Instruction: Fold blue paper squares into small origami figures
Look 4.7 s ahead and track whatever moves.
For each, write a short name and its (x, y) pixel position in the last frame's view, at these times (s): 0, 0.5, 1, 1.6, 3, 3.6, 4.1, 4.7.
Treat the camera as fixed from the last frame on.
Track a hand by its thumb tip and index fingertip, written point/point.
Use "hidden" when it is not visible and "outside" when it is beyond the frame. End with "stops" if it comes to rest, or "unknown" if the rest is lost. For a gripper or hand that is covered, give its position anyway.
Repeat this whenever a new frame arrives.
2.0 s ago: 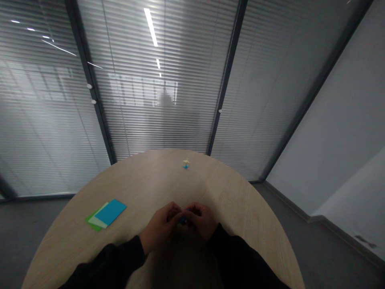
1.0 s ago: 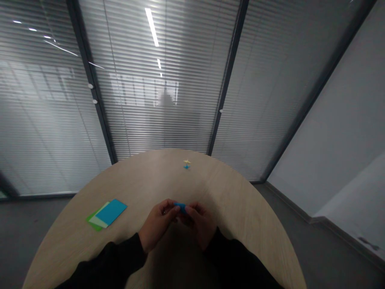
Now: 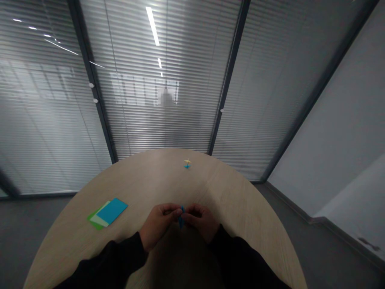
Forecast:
right hand: (183, 215)/(185, 216) (180, 217)/(186, 219) (180, 218)/(186, 219) (180, 219)/(187, 221) (186, 207)/(187, 213) stops

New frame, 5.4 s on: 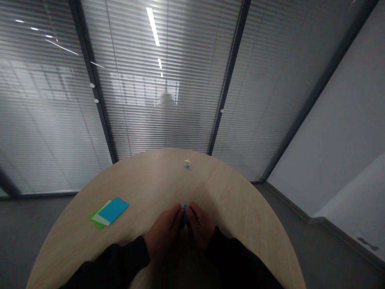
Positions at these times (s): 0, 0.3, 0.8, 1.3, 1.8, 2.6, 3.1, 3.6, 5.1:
folded blue paper: (185, 216) (187, 215) (187, 215) (186, 215) (186, 212) (183, 206) (185, 204) (185, 205) (186, 208)
left hand: (184, 211)/(183, 221) (185, 210)/(185, 222) (189, 214)/(190, 221) (188, 214)/(189, 222) (186, 215)/(187, 223) (179, 205)/(179, 201) (182, 209)/(183, 208) stops
right hand: (185, 207)/(187, 218) (188, 205)/(189, 216) (189, 204)/(189, 214) (187, 207)/(189, 216) (188, 205)/(189, 212) (185, 211)/(182, 208) (187, 210)/(185, 209) stops

